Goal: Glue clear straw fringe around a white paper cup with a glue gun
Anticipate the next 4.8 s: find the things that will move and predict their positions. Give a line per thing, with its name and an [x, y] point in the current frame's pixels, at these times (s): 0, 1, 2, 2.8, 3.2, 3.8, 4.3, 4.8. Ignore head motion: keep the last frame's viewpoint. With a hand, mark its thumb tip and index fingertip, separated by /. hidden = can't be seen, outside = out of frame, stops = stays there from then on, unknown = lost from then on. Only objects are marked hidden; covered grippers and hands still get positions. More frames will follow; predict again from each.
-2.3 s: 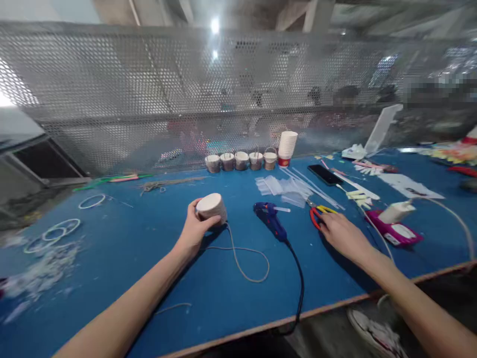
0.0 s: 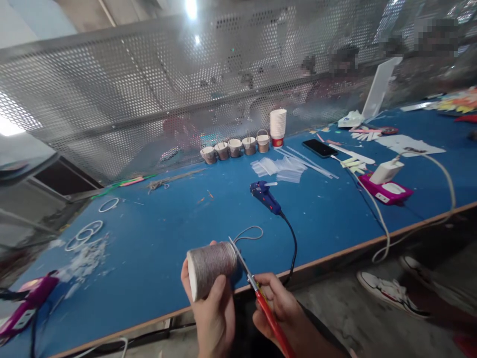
twine-wrapped paper cup: [212, 268] [203, 243] [207, 242] [203, 243] stops
red and yellow scissors: [259, 296] [321, 220] [311, 217] stops
blue hot glue gun: [265, 196] [265, 196] [259, 193] [249, 277] [251, 277] [244, 288] [251, 280] [251, 280]
left hand: [221, 270]/[190, 256] [197, 246]/[201, 234] [207, 243]/[208, 233] [204, 244]/[202, 233] [205, 244]/[202, 233] [204, 244]/[202, 233] [203, 245]/[204, 235] [202, 246]/[206, 236]
right hand: [247, 312]/[250, 292] [320, 221]/[322, 206] [259, 199]/[259, 203] [251, 286]/[255, 292] [251, 285]/[254, 289] [249, 293]/[250, 298] [251, 290]/[254, 296] [252, 288]/[257, 298]

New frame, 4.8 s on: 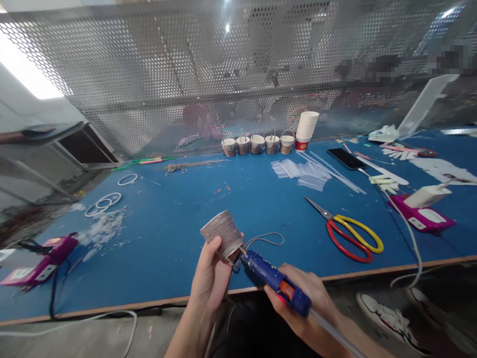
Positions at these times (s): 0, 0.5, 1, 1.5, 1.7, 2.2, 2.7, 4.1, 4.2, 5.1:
twine-wrapped paper cup: [222, 235] [222, 234] [219, 233] [211, 234] [211, 235] [220, 236] [222, 238] [221, 240] [221, 239] [202, 239]
blue hot glue gun: [275, 280] [274, 282] [288, 254] [275, 201] [277, 206] stops
left hand: [222, 235]/[224, 226] [222, 235]/[227, 229] [218, 235]/[221, 227] [217, 237]/[211, 225] [219, 238]/[210, 226] [230, 240]/[219, 229] [231, 244]/[220, 231] [219, 245]/[219, 225] [228, 255]/[222, 227] [222, 245]/[179, 225]
right hand: [272, 288]/[276, 299] [271, 289]/[275, 299] [278, 257]/[280, 265] [270, 207]/[271, 207] [286, 218]/[288, 210] [239, 264]/[240, 261] [244, 255]/[243, 265] [322, 243]/[320, 239] [341, 240]/[338, 235] unknown

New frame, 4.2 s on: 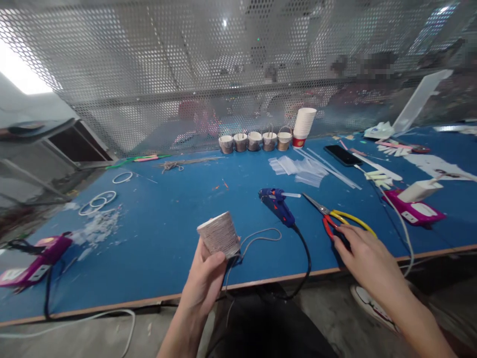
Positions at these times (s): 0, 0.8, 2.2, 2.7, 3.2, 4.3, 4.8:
twine-wrapped paper cup: [219, 236] [199, 236] [202, 257] [199, 253] [214, 231] [227, 237] [224, 239]
red and yellow scissors: [336, 220] hidden [249, 286] [260, 279] [329, 211] [333, 212] [333, 212]
left hand: [226, 251]/[220, 224] [219, 242]/[177, 223] [228, 256]/[166, 259] [217, 260]/[150, 259] [215, 241]/[201, 220] [232, 251]/[210, 223] [233, 254]/[204, 223]

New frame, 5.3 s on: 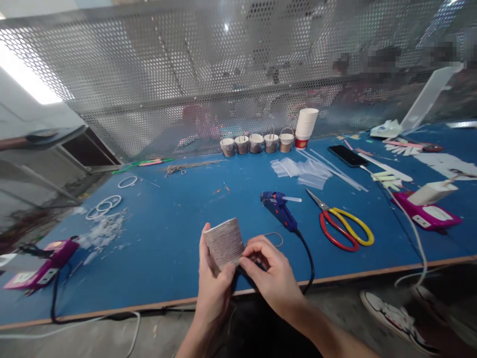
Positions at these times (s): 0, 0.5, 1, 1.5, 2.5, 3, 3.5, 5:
twine-wrapped paper cup: [224, 244] [226, 244] [226, 243] [223, 236] [217, 237] stops
blue hot glue gun: [278, 208] [278, 208] [278, 208] [278, 208] [292, 235] [276, 285] [280, 282] [274, 280]
left hand: [234, 258]/[207, 227] [232, 259]/[213, 228] [233, 255]/[214, 228] [231, 245]/[214, 222] [229, 249]/[196, 223] [227, 247]/[196, 224] [226, 246]/[194, 225] [226, 248]/[202, 222]
right hand: [243, 258]/[244, 261] [245, 257]/[245, 263] [243, 259]/[243, 258] [298, 218]/[295, 214] [280, 239]/[283, 245] [265, 290]/[270, 301] [271, 286]/[275, 298] [267, 283]/[273, 299]

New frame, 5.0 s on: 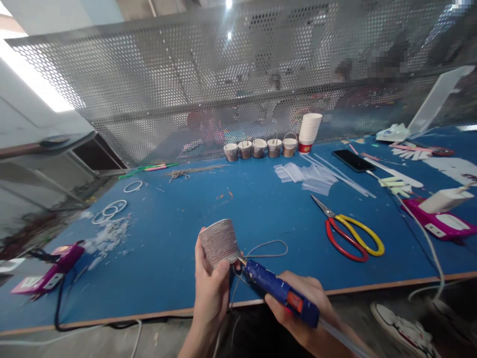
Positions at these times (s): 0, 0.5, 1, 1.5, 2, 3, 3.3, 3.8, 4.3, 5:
twine-wrapped paper cup: [219, 244] [219, 245] [216, 246] [220, 171] [244, 164] [242, 180] stops
blue hot glue gun: [279, 291] [277, 299] [303, 266] [291, 176] [289, 184] [272, 201] stops
left hand: [230, 256]/[206, 228] [230, 256]/[202, 230] [227, 257]/[200, 230] [233, 174]/[206, 162] [252, 167]/[236, 158] [248, 185]/[234, 173] stops
right hand: [272, 294]/[279, 312] [269, 301]/[277, 318] [288, 266]/[296, 284] [277, 184]/[277, 195] [279, 192]/[278, 200] [272, 209]/[274, 215] [273, 208]/[278, 213] [272, 211]/[276, 215] stops

